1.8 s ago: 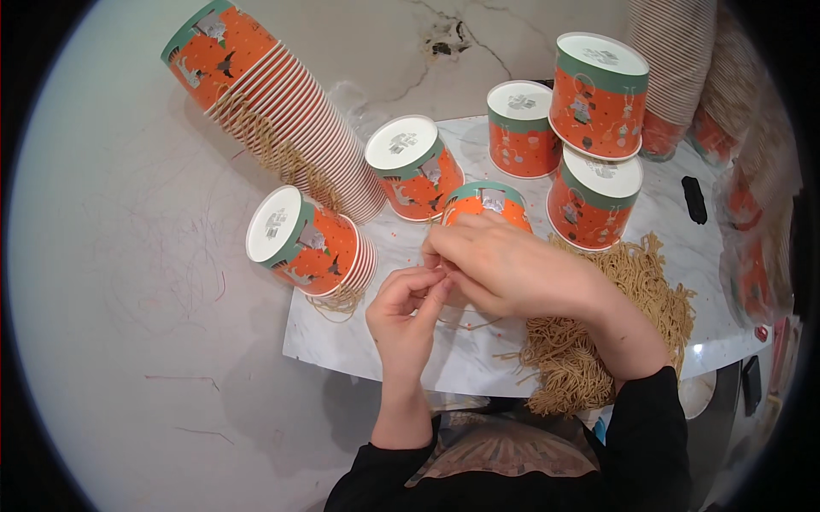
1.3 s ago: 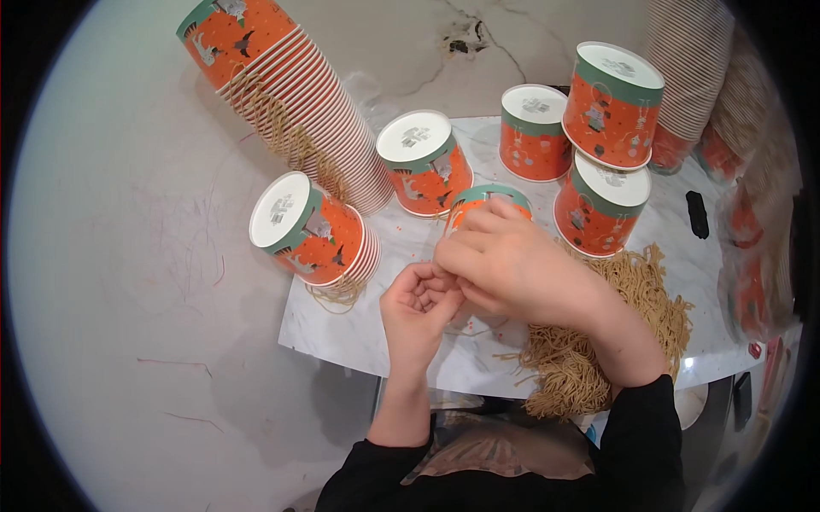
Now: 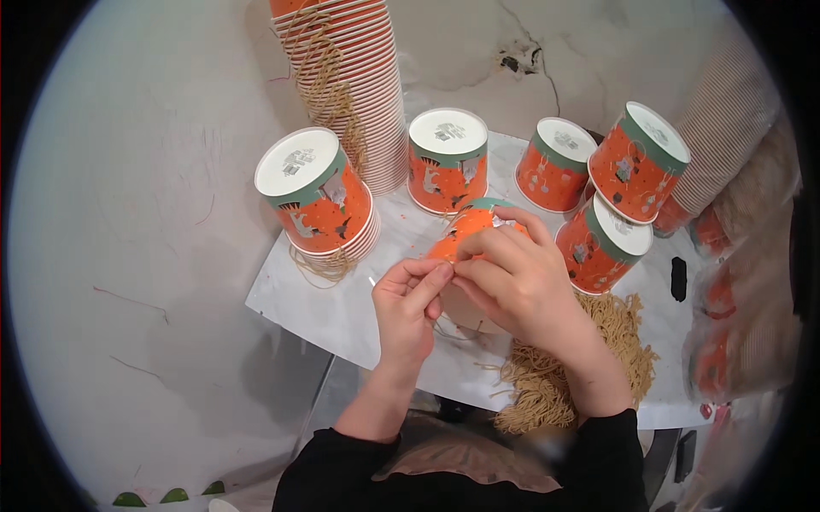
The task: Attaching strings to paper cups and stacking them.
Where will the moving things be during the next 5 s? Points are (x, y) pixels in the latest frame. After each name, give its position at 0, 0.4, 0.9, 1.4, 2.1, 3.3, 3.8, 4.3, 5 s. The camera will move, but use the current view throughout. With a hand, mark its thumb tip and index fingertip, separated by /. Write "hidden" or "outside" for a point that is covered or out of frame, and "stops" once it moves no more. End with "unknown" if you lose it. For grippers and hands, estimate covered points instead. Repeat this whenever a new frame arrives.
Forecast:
orange paper cup with green band: (474, 253) (472, 253) (475, 256) (481, 261) (474, 274) (479, 270) stops
tan string: (452, 265) (444, 272) (443, 267) (445, 267) (450, 271) (444, 276) (443, 278) stops
left hand: (439, 266)/(437, 265) (438, 274)/(437, 270) (438, 271)/(432, 264) (437, 269)/(430, 259) (443, 278)/(438, 264) (444, 287)/(439, 278) (443, 285)/(440, 276) (433, 277)/(438, 270) (427, 287)/(427, 272)

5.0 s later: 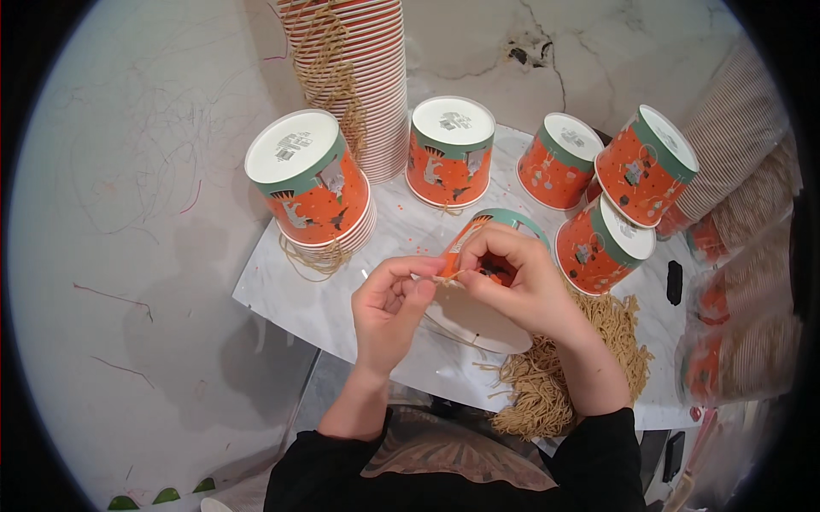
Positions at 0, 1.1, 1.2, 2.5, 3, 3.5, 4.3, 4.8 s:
orange paper cup with green band: (489, 271) (493, 271) (494, 271) (480, 271) (476, 289) (493, 290) (483, 296) (496, 292)
tan string: (445, 279) (448, 290) (449, 290) (453, 289) (438, 322) (450, 301) (439, 296) (433, 307)
left hand: (432, 286)/(432, 270) (440, 293)/(442, 277) (441, 294)/(443, 279) (456, 297)/(427, 280) (452, 325)/(423, 328) (443, 320)/(404, 321) (436, 309)/(434, 308) (426, 310)/(431, 317)
right hand: (469, 280)/(471, 272) (464, 291)/(472, 285) (465, 292)/(473, 286) (476, 301)/(473, 288) (465, 327)/(466, 319) (492, 287)/(494, 282) (477, 292)/(479, 285) (477, 296)/(479, 290)

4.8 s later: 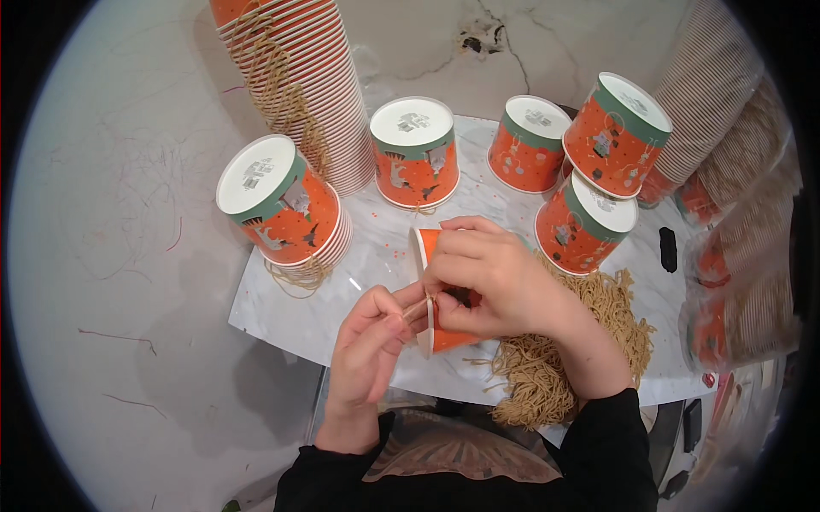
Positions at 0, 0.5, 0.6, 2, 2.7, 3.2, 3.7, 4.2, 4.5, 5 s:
orange paper cup with green band: (461, 289) (462, 293) (462, 293) (424, 102) (416, 144) stops
orange paper cup with green band: (616, 136) (616, 136) (616, 136) (616, 136) (616, 136) (618, 134) (478, 199) (461, 200) (462, 204) (465, 221)
tan string: (415, 308) (418, 307) (417, 307) hidden (427, 209) stops
tan string: hidden hidden hidden hidden hidden hidden hidden hidden (566, 263) (452, 35)
left hand: (396, 314)/(402, 321) (401, 318)/(401, 324) (398, 316)/(398, 323) (493, 252)/(452, 196) (420, 227)/(391, 206) (410, 217)/(385, 210) (475, 269)/(464, 233) (469, 252)/(454, 226) (476, 258)/(459, 225) (471, 269)/(468, 219)
right hand: (446, 294)/(446, 289) (444, 296)/(446, 283) (443, 294)/(446, 282) (440, 115)/(488, 58) (416, 162)/(462, 101) (611, 130)/(630, 102) (547, 223)/(569, 196) (563, 283)/(569, 282) (575, 260)/(578, 260) (496, 75)/(505, 53)

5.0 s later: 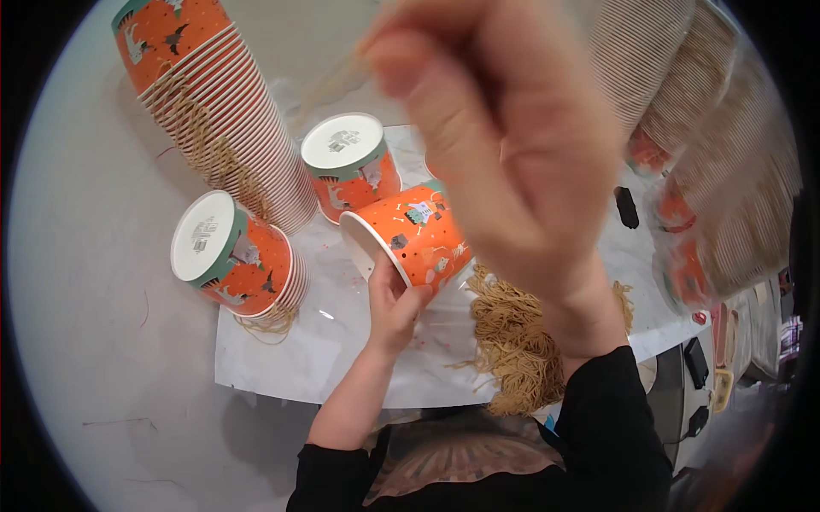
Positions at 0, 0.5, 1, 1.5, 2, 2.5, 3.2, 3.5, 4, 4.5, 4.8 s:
orange paper cup with green band: (410, 237) (411, 244) (413, 246) (412, 245) (419, 256) (443, 258) (448, 242) (454, 237) (412, 242) stops
tan string: (331, 84) (418, 231) (414, 234) (411, 239) (425, 246) (413, 269) (409, 278) (406, 289) (378, 257) (378, 259) (385, 258)
left hand: (426, 282)/(411, 234) (424, 265)/(396, 227) (424, 267)/(399, 227) (399, 257)/(407, 240) (402, 269)/(398, 264) (403, 266)/(399, 262) (400, 252)/(411, 263) (393, 252)/(411, 251) (366, 263)/(373, 248) (402, 266)/(400, 251) (406, 262)/(402, 252)
right hand: (382, 111)/(387, 86) (429, 232)/(430, 219) (433, 231)/(430, 221) (428, 240)/(425, 227) (458, 230)/(449, 215) (437, 286)/(427, 264) (429, 286)/(423, 279) (429, 285)/(421, 281) (438, 269)/(432, 262) (437, 246)/(435, 235) (430, 252)/(426, 244)

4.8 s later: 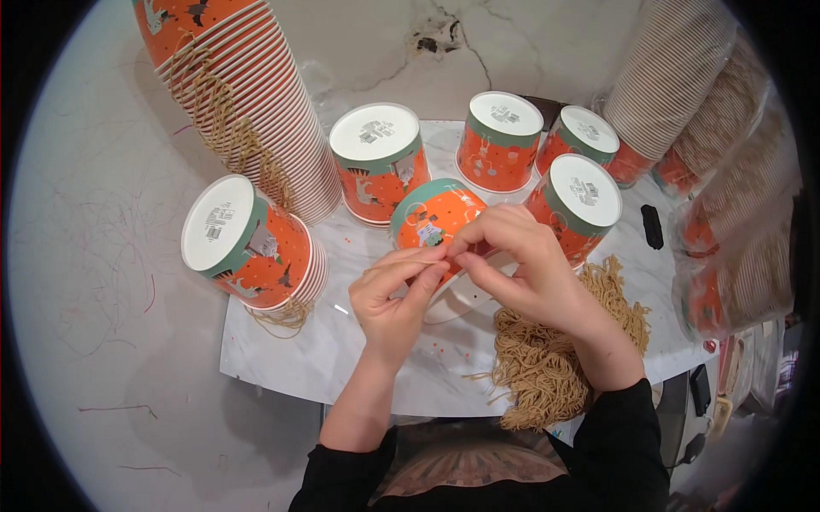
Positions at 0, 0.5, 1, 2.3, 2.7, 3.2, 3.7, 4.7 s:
tan string: (420, 261) (425, 264) (430, 257) (435, 272) (424, 259) (435, 256) (431, 259) (422, 259)
left hand: (441, 267)/(438, 257) (445, 272)/(437, 258) (444, 270)/(441, 261) (424, 260)/(418, 258) (426, 262)/(415, 247) (425, 262)/(415, 253) (431, 265)/(418, 266) (424, 264)/(409, 261)
right hand: (471, 261)/(468, 251) (472, 259)/(470, 253) (483, 267)/(475, 265) (441, 289)/(450, 269) (456, 284)/(454, 271) (457, 272)/(455, 258) (454, 260)/(445, 249) (447, 275)/(445, 258)

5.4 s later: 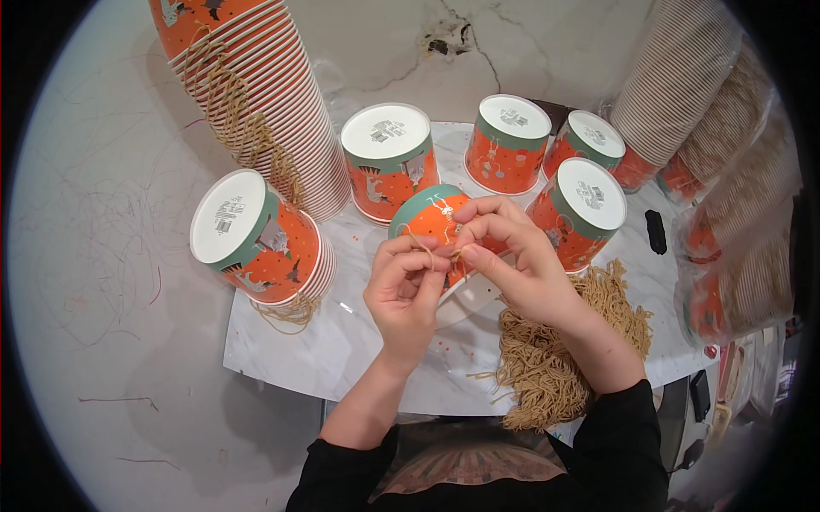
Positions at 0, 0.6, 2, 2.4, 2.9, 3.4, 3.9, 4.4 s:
left hand: (441, 266)/(438, 259) (441, 262)/(439, 254) (454, 268)/(455, 250) (450, 266)/(452, 255) (443, 259)/(443, 245) (427, 263)/(424, 247) (422, 262)/(419, 251) (437, 269)/(433, 258)
right hand: (469, 256)/(463, 248) (460, 264)/(463, 251) (481, 243)/(483, 237) (484, 235)/(487, 233) (469, 267)/(467, 241) (471, 259)/(473, 249) (471, 265)/(473, 257) (465, 276)/(466, 259)

